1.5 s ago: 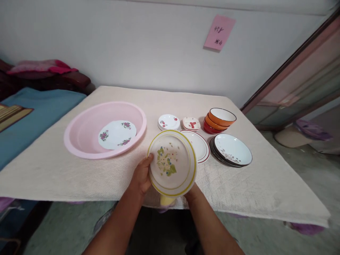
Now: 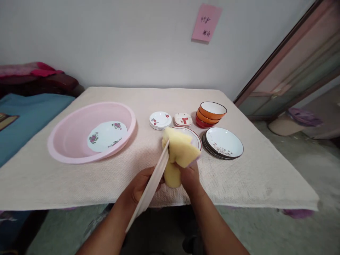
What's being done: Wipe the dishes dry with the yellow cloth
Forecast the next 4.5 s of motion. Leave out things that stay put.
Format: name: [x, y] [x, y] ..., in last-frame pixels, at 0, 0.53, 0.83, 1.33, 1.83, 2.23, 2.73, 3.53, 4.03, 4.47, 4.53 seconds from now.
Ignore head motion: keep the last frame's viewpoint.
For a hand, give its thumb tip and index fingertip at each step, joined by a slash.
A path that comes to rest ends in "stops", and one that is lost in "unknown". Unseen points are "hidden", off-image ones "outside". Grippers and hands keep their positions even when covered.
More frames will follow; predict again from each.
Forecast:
yellow-rimmed floral plate: [149, 186] [165, 176] [154, 158] [154, 153] [159, 170] [154, 161] [156, 152] [151, 153] [161, 154] [152, 155] [152, 152]
yellow cloth: [178, 154] [187, 142] [179, 161] [166, 186] [186, 179] [181, 172] [147, 198] [154, 199] [174, 201] [163, 199] [155, 201]
left hand: [156, 167]/[161, 167] [152, 161]/[157, 160] [138, 153]/[141, 152] [137, 154]/[139, 153] [142, 156]/[145, 154] [134, 152]/[137, 149] [137, 154]/[139, 148] [130, 150]/[134, 145] [132, 148]/[138, 145] [132, 149]/[135, 144] [131, 150]/[135, 145]
right hand: [173, 162]/[174, 155] [184, 156]/[183, 143] [176, 166]/[176, 153] [163, 170]/[168, 154] [177, 171]/[176, 158] [173, 165]/[175, 150] [150, 174]/[155, 157] [156, 172]/[155, 158] [168, 175]/[167, 157] [162, 172]/[160, 157] [157, 173]/[156, 158]

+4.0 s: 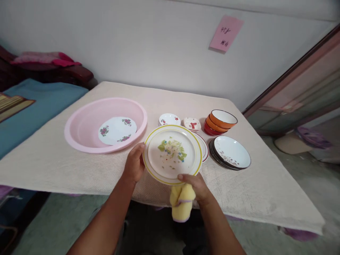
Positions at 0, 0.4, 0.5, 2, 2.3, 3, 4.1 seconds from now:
yellow-rimmed floral plate: [173, 154] [163, 154] [163, 151] [161, 160] [164, 159] [169, 158] [171, 151]
yellow cloth: [182, 201] [171, 198] [163, 198] [171, 208] [174, 206] [179, 203] [168, 195]
right hand: [178, 175]/[176, 158] [172, 171]/[169, 157] [168, 172]/[166, 158] [174, 178]/[167, 167] [176, 176]/[169, 168] [182, 173]/[175, 165] [169, 172]/[173, 155]

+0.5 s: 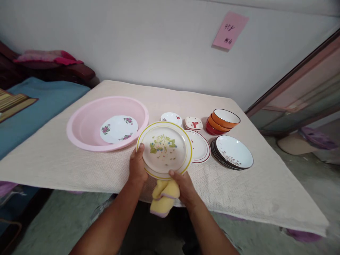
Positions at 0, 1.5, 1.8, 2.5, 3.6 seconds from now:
yellow-rimmed floral plate: [164, 150] [162, 159] [165, 158] [170, 157] [172, 150]
yellow cloth: [164, 197] [172, 207] [176, 205] [180, 202] [170, 193]
right hand: [169, 171]/[167, 156] [176, 177]/[168, 166] [178, 175]/[170, 167] [183, 172]/[177, 164] [171, 171]/[174, 154]

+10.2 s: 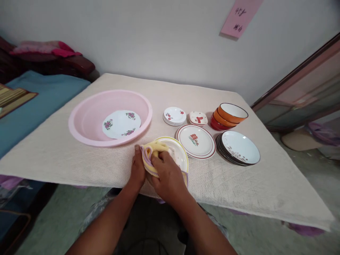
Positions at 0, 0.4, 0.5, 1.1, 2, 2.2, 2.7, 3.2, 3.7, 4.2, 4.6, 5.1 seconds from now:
yellow-rimmed floral plate: [167, 156] [167, 157] [166, 156] [166, 164] [159, 148] [166, 150] [169, 163] [171, 171] [163, 148] [166, 153] [159, 138] [180, 142]
yellow cloth: [154, 156] [154, 161] [152, 167] [180, 152] [164, 160] [157, 165] [183, 158] [183, 155] [192, 161] [196, 165] [168, 183] [197, 172]
left hand: [139, 145]/[152, 151] [151, 148]/[153, 153] [149, 147]/[150, 153] [154, 148]/[158, 152] [137, 141]/[143, 141] [144, 143]/[151, 147] [156, 152]/[158, 162] [160, 155]/[162, 163] [141, 144]/[144, 141] [150, 146]/[151, 143] [143, 144]/[142, 138] [165, 153]/[166, 144]
right hand: [154, 172]/[149, 159] [159, 182]/[151, 174] [161, 185]/[154, 180] [178, 165]/[176, 149] [170, 177]/[163, 161] [161, 183]/[154, 165] [184, 152]/[183, 141] [184, 156]/[183, 142] [192, 156]/[192, 148] [198, 155]/[193, 148] [179, 164]/[174, 158] [198, 160]/[200, 155]

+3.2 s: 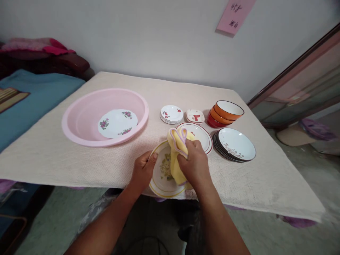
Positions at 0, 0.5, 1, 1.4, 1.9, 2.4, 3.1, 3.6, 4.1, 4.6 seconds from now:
yellow-rimmed floral plate: [167, 169] [158, 147] [162, 151] [155, 136] [176, 141] [165, 143] [169, 153] [161, 141] [176, 140] [162, 143]
yellow cloth: [179, 153] [189, 159] [192, 163] [165, 182] [193, 169] [185, 166] [196, 169] [171, 176] [176, 176] [181, 176]
left hand: [156, 154]/[158, 162] [136, 143]/[140, 140] [146, 145]/[147, 142] [139, 143]/[138, 137] [161, 152]/[162, 142] [144, 141]/[145, 137] [153, 148]/[155, 143] [140, 140]/[142, 133] [155, 147]/[158, 138] [146, 142]/[146, 137]
right hand: [180, 154]/[179, 140] [188, 154]/[189, 146] [194, 153]/[190, 146] [175, 163]/[170, 156] [194, 158]/[196, 153] [184, 157]/[186, 146] [190, 163]/[192, 154] [176, 165]/[178, 154] unknown

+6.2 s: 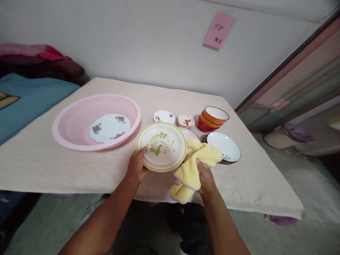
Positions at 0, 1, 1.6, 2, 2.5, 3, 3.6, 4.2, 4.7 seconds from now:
yellow-rimmed floral plate: [161, 147] [181, 149] [184, 143] stops
yellow cloth: [192, 170] [205, 168] [206, 168] [183, 179] [153, 169] [152, 168] [158, 168] [155, 171] [153, 174]
left hand: [149, 147]/[150, 143] [172, 147]/[173, 154] [172, 149]/[170, 152] [181, 164]/[183, 163] [147, 153]/[150, 154] [143, 153]/[147, 152] [150, 170]/[153, 158] [136, 157]/[137, 153] [98, 125]/[94, 126]
right hand: [195, 159]/[192, 152] [206, 159]/[205, 154] [206, 160]/[205, 157] [183, 173]/[183, 159] [160, 165]/[160, 155] [162, 167]/[160, 157] [171, 170]/[165, 157] [157, 169]/[156, 157] [155, 171]/[154, 157]

